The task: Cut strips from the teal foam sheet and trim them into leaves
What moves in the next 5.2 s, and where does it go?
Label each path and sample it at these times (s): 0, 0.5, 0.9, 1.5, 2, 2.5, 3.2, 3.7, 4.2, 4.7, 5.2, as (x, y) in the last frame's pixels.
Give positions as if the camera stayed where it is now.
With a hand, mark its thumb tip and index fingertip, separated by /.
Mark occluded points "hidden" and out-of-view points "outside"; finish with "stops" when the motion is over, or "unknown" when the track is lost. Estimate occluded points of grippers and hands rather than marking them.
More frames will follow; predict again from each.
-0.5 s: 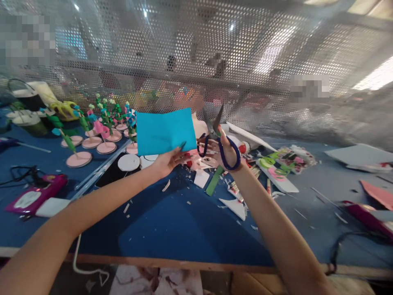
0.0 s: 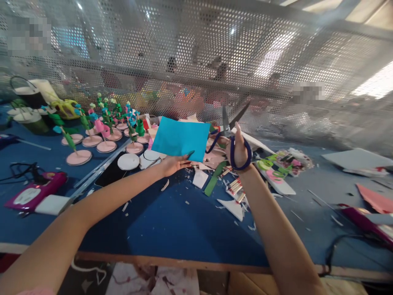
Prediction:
teal foam sheet: (181, 139) (162, 129) (152, 128) (174, 135) (187, 136) (177, 134) (182, 146) (180, 146) (166, 137) (160, 120) (188, 130)
blue-handled scissors: (213, 147) (211, 154) (209, 160) (208, 162) (217, 162) (215, 160) (233, 156) (217, 159) (229, 155) (217, 162) (213, 165)
stack of cream and pink sheets: (191, 120) (191, 120) (191, 120) (191, 120) (191, 120) (191, 120) (191, 120) (191, 120) (191, 120) (191, 120) (189, 135)
left hand: (188, 156)/(190, 154) (178, 147)/(179, 148) (174, 148)/(174, 146) (177, 159)/(178, 151) (170, 153)/(161, 129) (181, 157)/(178, 146) (184, 164)/(181, 155) (181, 163)/(177, 158) (173, 150)/(167, 150) (163, 131)/(160, 132) (183, 157)/(185, 138)

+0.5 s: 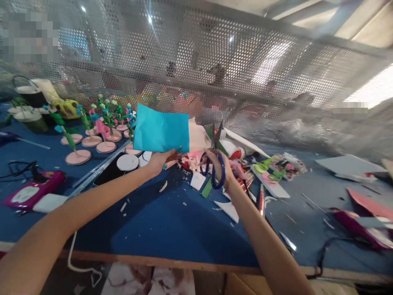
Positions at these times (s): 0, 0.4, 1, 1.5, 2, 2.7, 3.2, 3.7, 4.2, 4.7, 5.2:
teal foam sheet: (161, 131) (152, 129) (173, 137) (185, 139) (176, 136) (180, 148) (179, 148) (165, 139) (160, 122) (186, 132) hidden
blue-handled scissors: (208, 156) (207, 162) (206, 164) (215, 164) (212, 162) (229, 159) (215, 161) (226, 158) (214, 164) (211, 167) (209, 168)
stack of cream and pink sheets: (198, 135) (198, 135) (198, 135) (198, 135) (198, 135) (198, 135) (198, 135) (198, 135) (198, 135) (189, 137) hidden
left hand: (177, 149)/(178, 150) (172, 150)/(173, 148) (175, 161)/(176, 153) (169, 155)/(161, 130) (180, 159)/(177, 148) (182, 165)/(179, 157) (179, 164)/(175, 160) (172, 152)/(166, 152) (162, 132)/(159, 134) (181, 159)/(184, 140) unknown

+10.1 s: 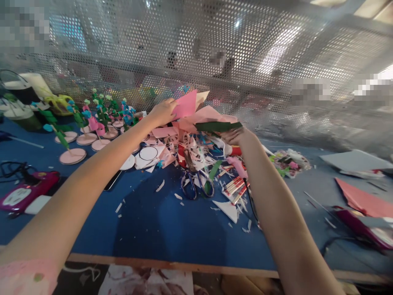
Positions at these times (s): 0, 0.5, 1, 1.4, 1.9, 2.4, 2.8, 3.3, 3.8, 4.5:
stack of cream and pink sheets: (189, 104) (198, 117) (199, 113) (197, 109) (191, 104) (198, 111) (195, 108) (194, 102) (193, 98) (196, 94)
large pale pink sheet: (208, 117) (194, 128) (201, 116) (198, 112) (192, 108) (199, 113) (197, 110) (195, 105) (194, 101) (196, 96)
dark green foam piece: (216, 126) (215, 130) (210, 140) (210, 136) (211, 141) (207, 144) (205, 142) (211, 150) (214, 152) (218, 156)
left hand: (176, 114)/(181, 105) (194, 125)/(197, 122) (192, 114)/(192, 112) (185, 109)/(186, 111) (178, 103)/(179, 105) (186, 111)/(183, 112) (182, 108)/(182, 111) (180, 102)/(181, 104) (181, 99)/(180, 102) (179, 100)/(180, 100)
right hand: (224, 130)/(228, 128) (217, 126)/(217, 132) (208, 142)/(208, 140) (209, 145)/(209, 141) (211, 143)/(212, 142) (210, 163)/(208, 154) (208, 156)/(206, 155) (205, 139)/(208, 138) (182, 124)/(184, 126) unknown

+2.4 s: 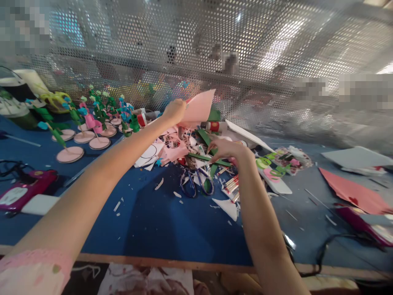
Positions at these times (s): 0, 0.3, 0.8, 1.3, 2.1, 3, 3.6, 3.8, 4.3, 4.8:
stack of cream and pink sheets: (197, 107) (194, 105) (192, 99) (191, 94) (193, 88) (192, 89) (193, 96) (195, 98) (177, 141) (177, 141)
large pale pink sheet: (198, 110) (196, 107) (194, 101) (194, 98) (196, 92) (196, 91) (195, 99) (197, 101) (217, 154) (217, 154)
dark green foam piece: (207, 142) (204, 139) (211, 148) (213, 150) (217, 153) stops
small bright pink sheet: hidden hidden hidden hidden hidden hidden (213, 130) (217, 132) (210, 135) (201, 137)
left hand: (185, 108)/(182, 109) (181, 105)/(181, 108) (179, 99)/(181, 101) (180, 96)/(180, 98) (178, 96)/(179, 97) (181, 97)/(182, 94) (181, 92)/(181, 94) (186, 98)/(184, 101) (199, 151)/(207, 120) (187, 141)/(186, 135)
right hand: (210, 161)/(207, 152) (208, 154)/(206, 153) (205, 137)/(208, 135) (181, 122)/(184, 123) unknown

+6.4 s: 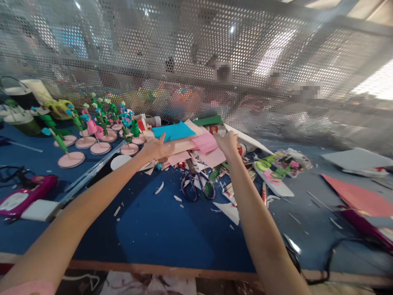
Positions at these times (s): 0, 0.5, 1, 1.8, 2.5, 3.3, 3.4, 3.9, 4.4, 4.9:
teal foam sheet: (174, 132) (202, 123) (200, 129) (187, 143) (183, 145) (167, 180) (166, 176) (171, 186) (165, 176) (160, 165)
left hand: (166, 149)/(164, 135) (179, 144)/(182, 126) (183, 140)/(182, 140) (167, 151)/(167, 148) (165, 153)/(167, 154) unknown

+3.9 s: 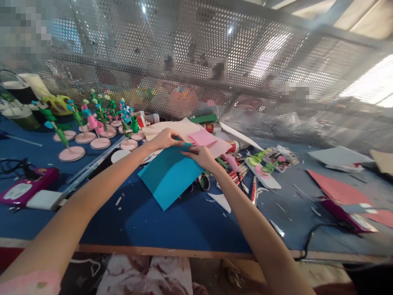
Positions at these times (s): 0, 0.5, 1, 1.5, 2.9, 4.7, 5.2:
teal foam sheet: (170, 175) (165, 166) (160, 156) (157, 158) (156, 125) (150, 114) (149, 114)
blue-handled scissors: (201, 181) (201, 181) (201, 181) (201, 181) (190, 170) hidden hidden
left hand: (184, 148)/(186, 143) (180, 135)/(179, 136) (175, 129)/(178, 125) (174, 131)/(173, 127) (169, 143)/(168, 144) (171, 137)/(172, 138) (171, 137)/(172, 138)
right hand: (181, 153)/(190, 158) (183, 153)/(191, 162) (180, 154)/(179, 158) (179, 155)/(179, 161) (189, 181)/(197, 170) unknown

